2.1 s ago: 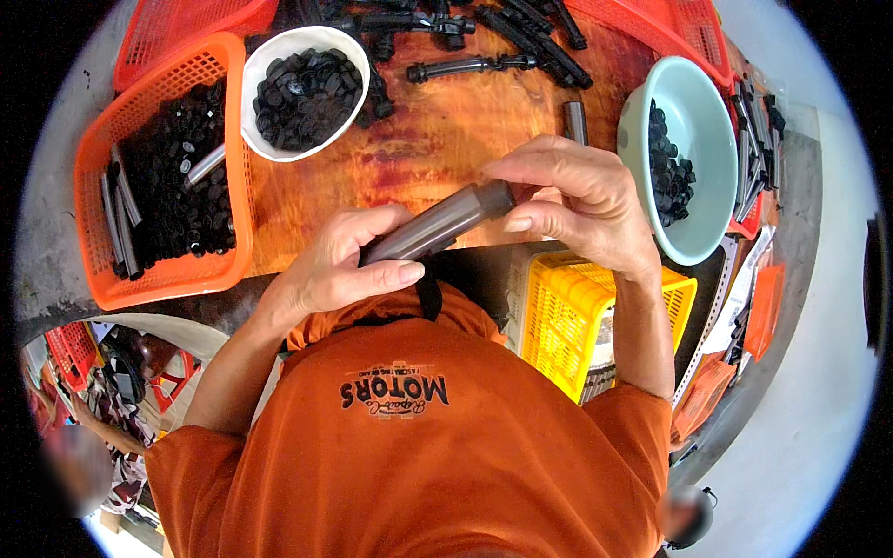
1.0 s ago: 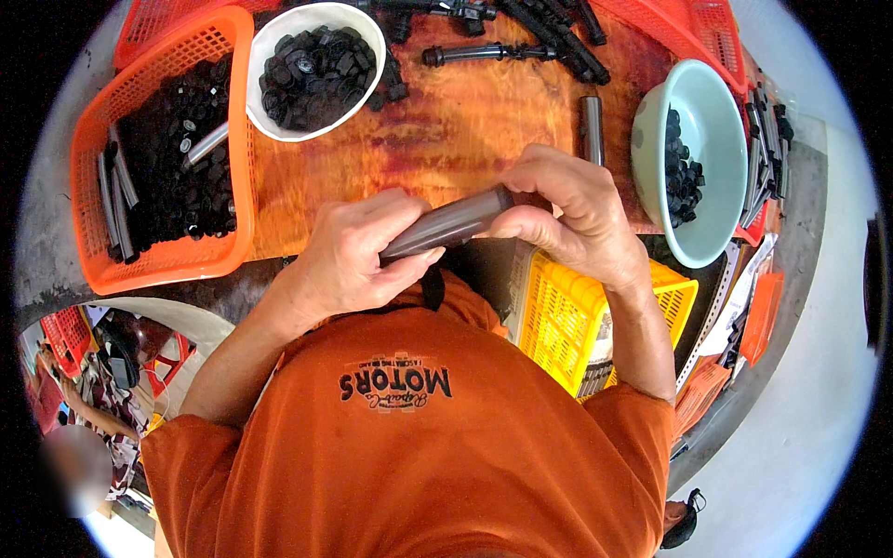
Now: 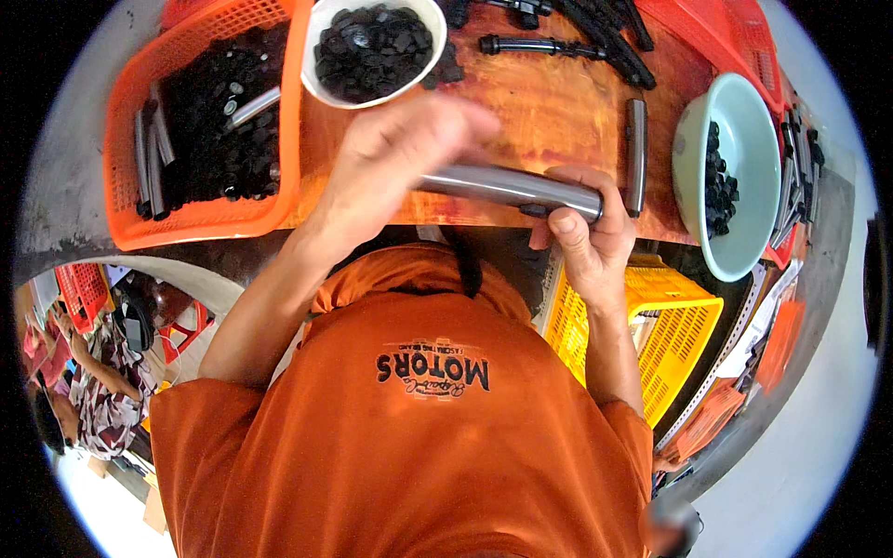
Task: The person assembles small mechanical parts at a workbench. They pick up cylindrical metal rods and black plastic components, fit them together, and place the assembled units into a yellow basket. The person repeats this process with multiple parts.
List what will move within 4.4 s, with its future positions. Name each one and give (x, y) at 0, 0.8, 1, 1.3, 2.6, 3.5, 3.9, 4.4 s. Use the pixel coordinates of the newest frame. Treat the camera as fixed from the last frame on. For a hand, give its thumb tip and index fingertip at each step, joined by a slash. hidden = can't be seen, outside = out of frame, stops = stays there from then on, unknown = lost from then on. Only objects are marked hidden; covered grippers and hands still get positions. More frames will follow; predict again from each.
metal tube with black end cap: (505, 188) (549, 243) (539, 242) (509, 239) (521, 234) (524, 222) (510, 198) (542, 218)
left hand: (448, 115)/(490, 117) (519, 257)/(539, 239) (520, 277)/(544, 221) (493, 259)/(514, 210) (491, 255)/(518, 204) (493, 246)/(482, 224) (459, 162)/(517, 210) (542, 255)/(532, 244)
right hand: (555, 209)/(551, 172) (719, 352)/(562, 107) (665, 265)/(567, 121) (637, 170)/(537, 118) (656, 147)/(556, 101) (510, 258)/(553, 192) (516, 247)/(553, 180) (610, 287)/(632, 154)

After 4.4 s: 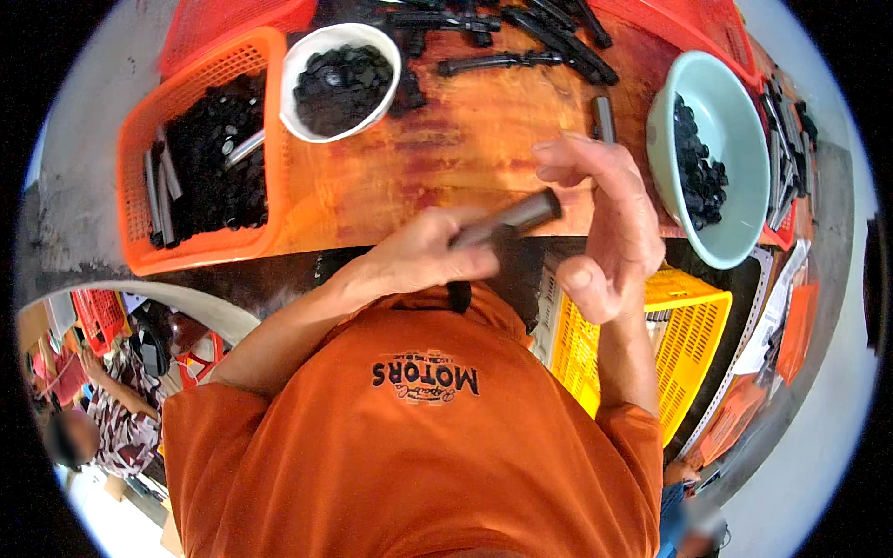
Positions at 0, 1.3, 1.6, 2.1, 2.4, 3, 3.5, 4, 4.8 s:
metal tube with black end cap: (505, 223) (566, 145) (585, 139) (590, 139) (590, 144) (592, 147) (601, 156) (702, 367) (610, 307)
open metal tube: (169, 165) (169, 165) (169, 165) (176, 163) (166, 165) (152, 165) (154, 178) (139, 173) (99, 205)
left hand: (503, 257)/(504, 251) (473, 249)/(481, 214) (153, 158)/(147, 146) (177, 133)/(160, 138) (165, 133)/(153, 144) (143, 131)/(147, 133) (145, 132)/(150, 130) (140, 134)/(147, 132) (88, 155)/(93, 176)
right hand: (550, 274)/(562, 141) (564, 165)/(583, 152) (581, 153)/(607, 135) (586, 157)/(612, 151) (588, 158)/(612, 155) (586, 162)/(616, 157) (598, 187)/(622, 163) (703, 366)/(707, 367) (601, 320)/(610, 313)

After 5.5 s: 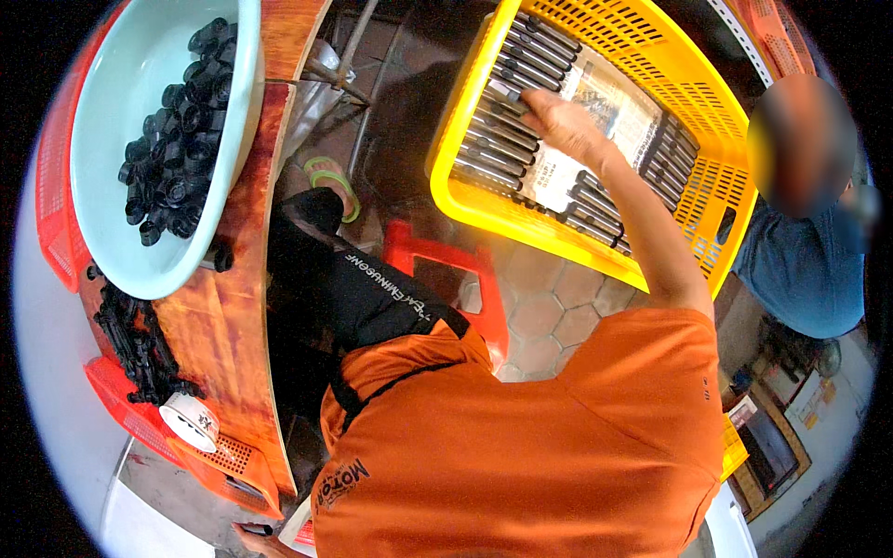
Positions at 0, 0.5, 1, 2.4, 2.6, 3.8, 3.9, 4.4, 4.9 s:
metal tube with black end cap: (513, 100) (480, 173) (487, 185) (486, 183) (491, 184) hidden hidden hidden hidden
open metal tube: (255, 529) (258, 527) (263, 527) (249, 525) (241, 525) (248, 475) (255, 471) (257, 448) (249, 426)
long black plastic insert: (160, 339) (160, 339) (160, 339) (160, 339) (160, 339) (160, 339) (160, 339) (167, 334) (206, 333)
left hand: (231, 525)/(249, 532) (231, 521)/(245, 525) (235, 519)/(250, 523) (218, 524)/(236, 523) (212, 527)/(224, 520) (217, 471)/(221, 451) (220, 467)/(225, 447) (220, 451)/(223, 428) (213, 434)/(220, 408)
right hand: (527, 118)/(526, 100) (487, 191)/(489, 178) (507, 192)/(533, 191) (500, 186)/(529, 207) (502, 187)/(524, 202) (228, 323)/(185, 270) (233, 359)/(206, 343) (160, 341)/(154, 312) (217, 344)/(182, 315)

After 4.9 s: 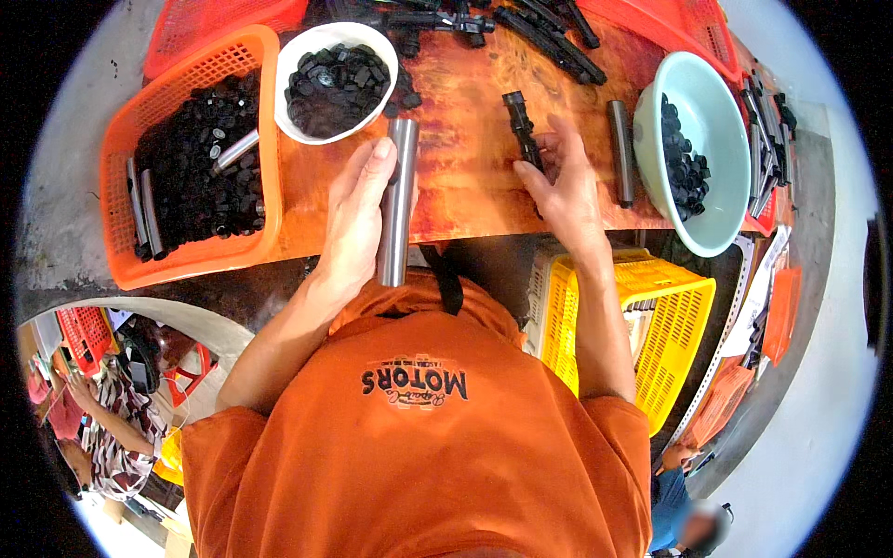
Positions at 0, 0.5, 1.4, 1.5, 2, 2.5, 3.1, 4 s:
open metal tube: (398, 202) (441, 159) (436, 169) (435, 171) (428, 183) (397, 134) (401, 149) (436, 154)
long black plastic insert: (527, 146) (516, 174) (482, 184) (480, 185) (473, 198) (479, 237) (447, 240) (496, 253)
left hand: (379, 141)/(410, 149) (470, 104)/(461, 110) (478, 143)/(456, 126) (475, 148)/(456, 129) (465, 163)/(457, 143) (377, 65)/(406, 80) (386, 79)/(406, 109) (380, 61)/(435, 101)
right hand: (522, 162)/(548, 121) (510, 203)/(516, 169) (497, 187)/(465, 213) (493, 192)/(468, 221) (482, 202)/(461, 230) (492, 249)/(477, 271) (457, 243)/(448, 267) (601, 255)/(554, 169)

